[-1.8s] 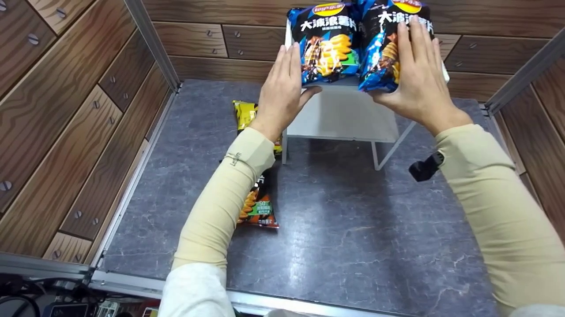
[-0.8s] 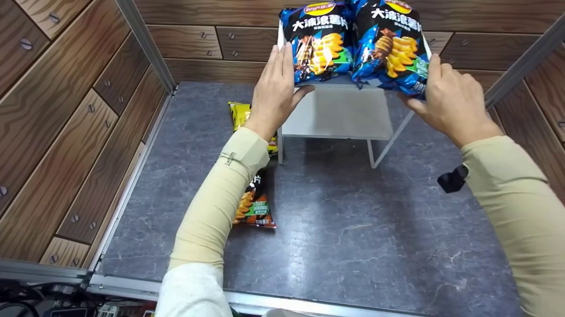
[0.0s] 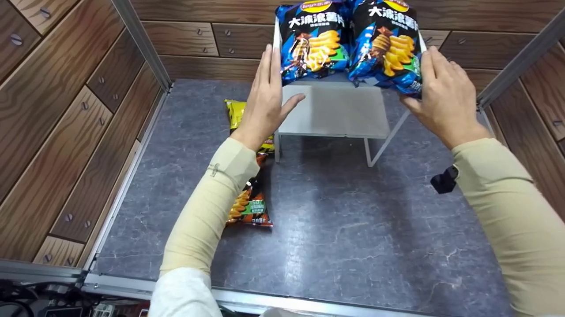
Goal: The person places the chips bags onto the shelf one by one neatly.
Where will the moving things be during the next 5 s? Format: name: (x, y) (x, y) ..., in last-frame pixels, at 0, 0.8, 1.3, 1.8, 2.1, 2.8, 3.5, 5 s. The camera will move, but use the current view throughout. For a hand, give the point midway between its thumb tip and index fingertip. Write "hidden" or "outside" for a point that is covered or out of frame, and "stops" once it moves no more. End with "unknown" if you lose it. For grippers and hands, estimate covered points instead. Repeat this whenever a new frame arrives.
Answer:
orange-red and black chips bag: (246, 194) (246, 194) (246, 194) (246, 194) (244, 189) (243, 190) (261, 187) (336, 163)
left hand: (299, 79) (272, 143) (268, 187) (267, 210) (264, 209) (254, 201) (256, 197) (318, 171)

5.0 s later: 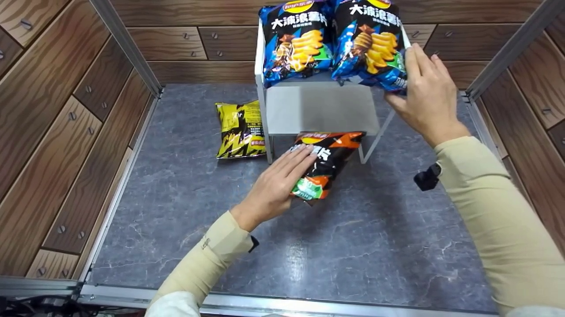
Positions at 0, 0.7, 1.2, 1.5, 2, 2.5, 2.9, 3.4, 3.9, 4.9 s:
orange-red and black chips bag: (321, 164) (323, 130) (332, 123) (337, 117) (346, 113) (349, 108) stops
left hand: (308, 172) (325, 141) (347, 133) (358, 129) (370, 131) (371, 122) (372, 119) (379, 122) (369, 135) (301, 170)

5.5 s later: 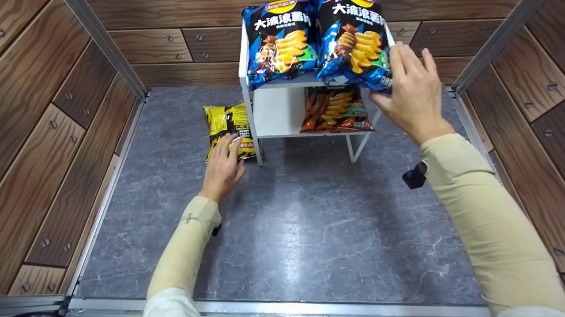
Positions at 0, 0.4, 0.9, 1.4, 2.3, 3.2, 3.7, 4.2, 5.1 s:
yellow and black chips bag: (230, 132) (230, 132) (231, 132) (227, 133) (224, 139) (220, 146) (222, 150) (227, 173) (233, 180)
left hand: (251, 154) (252, 152) (247, 152) (244, 148) (242, 153) (225, 153) (222, 144) (222, 147) (221, 150)

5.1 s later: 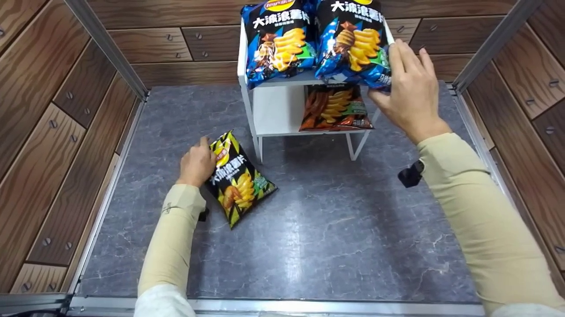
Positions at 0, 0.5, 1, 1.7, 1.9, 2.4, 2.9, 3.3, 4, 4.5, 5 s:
yellow and black chips bag: (233, 179) (230, 179) (229, 178) (228, 175) (228, 174) (226, 177) (227, 180) (229, 183) (241, 184) (267, 170) (291, 150)
left hand: (221, 149) (241, 158) (261, 180) (252, 185) (246, 184) (239, 188) (235, 194) (236, 197) (242, 198) (266, 182) (287, 165)

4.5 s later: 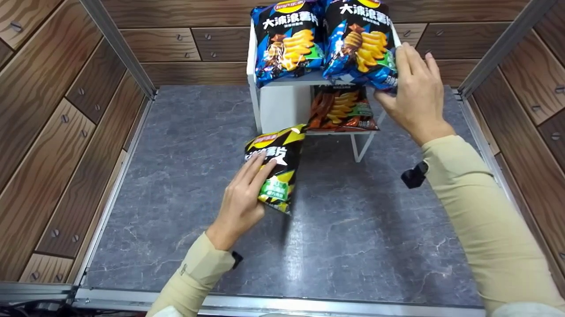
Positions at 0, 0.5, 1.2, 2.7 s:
yellow and black chips bag: (273, 168) (297, 148) (294, 117) (291, 109)
left hand: (272, 180) (293, 163) (301, 126) (300, 123)

